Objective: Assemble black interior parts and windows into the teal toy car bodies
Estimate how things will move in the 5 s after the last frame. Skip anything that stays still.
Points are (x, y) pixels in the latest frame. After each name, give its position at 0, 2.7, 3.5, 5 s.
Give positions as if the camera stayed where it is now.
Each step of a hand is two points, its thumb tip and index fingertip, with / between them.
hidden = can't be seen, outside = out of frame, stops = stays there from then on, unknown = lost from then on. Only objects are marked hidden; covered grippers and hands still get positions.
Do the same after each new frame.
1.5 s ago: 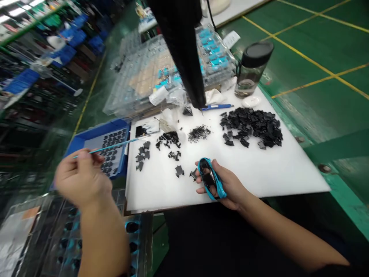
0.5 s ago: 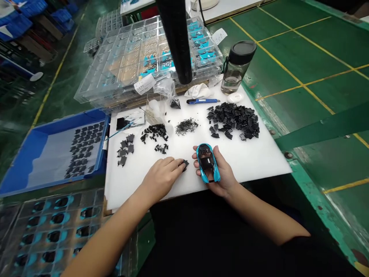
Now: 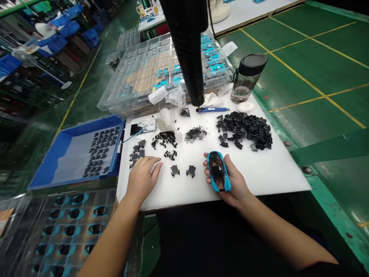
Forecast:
teal toy car body: (218, 172) (218, 174) (247, 171) (214, 182)
teal car hood piece: hidden hidden (203, 158) (206, 168)
right hand: (224, 152)/(207, 154) (226, 155)/(206, 158) (254, 153)/(236, 153) (217, 160)/(201, 170)

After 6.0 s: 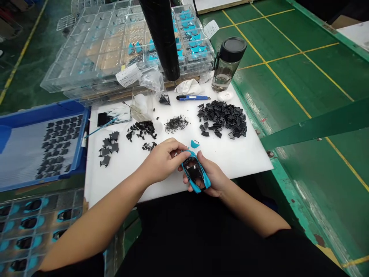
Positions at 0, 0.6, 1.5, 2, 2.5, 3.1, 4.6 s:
teal toy car body: (195, 172) (200, 164) (198, 166) (199, 165) (199, 165) (198, 165) (178, 179)
teal car hood piece: (189, 155) (194, 148) (192, 151) (193, 149) (194, 149) (193, 149) (172, 162)
left hand: (190, 152)/(189, 153) (109, 171)/(109, 169) (147, 166)/(151, 160) (141, 154)/(142, 151) (151, 151)/(152, 152) (148, 152)/(149, 152) (165, 174)/(173, 170)
right hand: (196, 148)/(180, 159) (202, 143)/(187, 147) (202, 145)/(184, 150) (202, 145)/(185, 148) (203, 144)/(185, 149) (202, 144)/(185, 149) (178, 158)/(165, 168)

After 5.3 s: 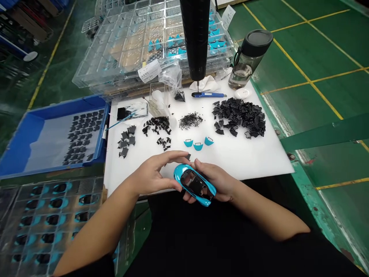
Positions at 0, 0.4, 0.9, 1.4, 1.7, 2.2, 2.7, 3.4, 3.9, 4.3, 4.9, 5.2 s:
teal toy car body: (194, 185) (189, 173) (205, 163) (207, 162) (207, 162) (208, 162) (207, 163) (208, 162) (208, 161) (207, 160) (209, 162) (209, 162)
black electric screwdriver: (195, 35) (195, 35) (195, 35) outside (161, 55) (172, 75) (171, 80) (172, 81) (137, 69) (167, 80) (164, 84) (136, 72)
teal car hood piece: (180, 172) (176, 165) hidden hidden hidden hidden hidden hidden hidden (198, 155) stops
left hand: (179, 190)/(186, 153) (180, 181)/(179, 147) (179, 135)/(180, 99) (228, 35)/(221, 12) unknown
right hand: (194, 157)/(180, 171) (186, 187)/(180, 169) (207, 168)/(202, 158) (212, 153)/(202, 155) (213, 152)/(203, 152) (214, 152)/(204, 152) (213, 152)/(202, 152) (213, 153)/(204, 152) (212, 157)/(206, 153) (204, 168)/(202, 158) (208, 150)/(210, 144) (199, 135)/(201, 131)

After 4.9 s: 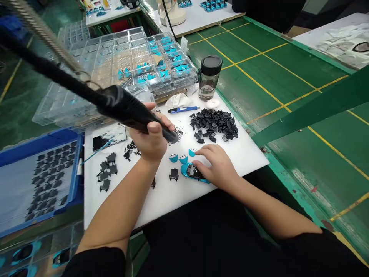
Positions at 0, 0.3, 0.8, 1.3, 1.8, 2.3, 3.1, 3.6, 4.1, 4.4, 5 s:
teal toy car body: (196, 172) (196, 172) (196, 172) (196, 172) (197, 173) (196, 177) (194, 183) (194, 182) (193, 184) stops
black electric screwdriver: (134, 113) (100, 113) (67, 108) (71, 99) (154, 57) stops
left hand: (153, 120)/(155, 106) (109, 124)/(141, 103) unknown
right hand: (192, 161)/(193, 155) (182, 149)/(182, 145) (182, 151)/(185, 153) (189, 161)/(191, 146) (194, 178)/(196, 165) (193, 185)/(194, 166) (200, 169)/(185, 189) (199, 169)/(184, 189) (197, 168)/(182, 191) stops

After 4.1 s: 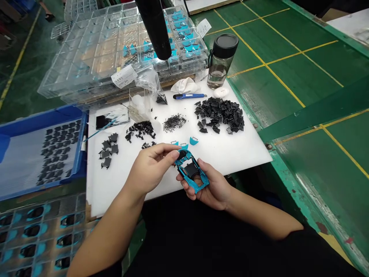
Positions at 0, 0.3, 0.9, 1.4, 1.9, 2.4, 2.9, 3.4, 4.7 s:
teal toy car body: (191, 170) (189, 169) (189, 171) (185, 164) (179, 166) (172, 172) (177, 182) (180, 184) (182, 168)
teal car hood piece: hidden hidden hidden (170, 160) hidden hidden hidden hidden (166, 176)
left hand: (179, 152)/(180, 150) (180, 157)/(184, 145) (178, 158)/(180, 158) (167, 164)/(170, 145) (164, 161)/(167, 151) (157, 170)/(158, 155) (160, 169)/(164, 159) (167, 169)/(172, 160) (168, 179)/(167, 177)
right hand: (196, 155)/(179, 176) (196, 155)/(181, 173) (195, 156)/(179, 174) (181, 174)/(181, 162) (176, 174)/(175, 154) (171, 178)/(174, 157) (168, 194)/(171, 168) (180, 183)/(174, 172) (182, 173)/(184, 157)

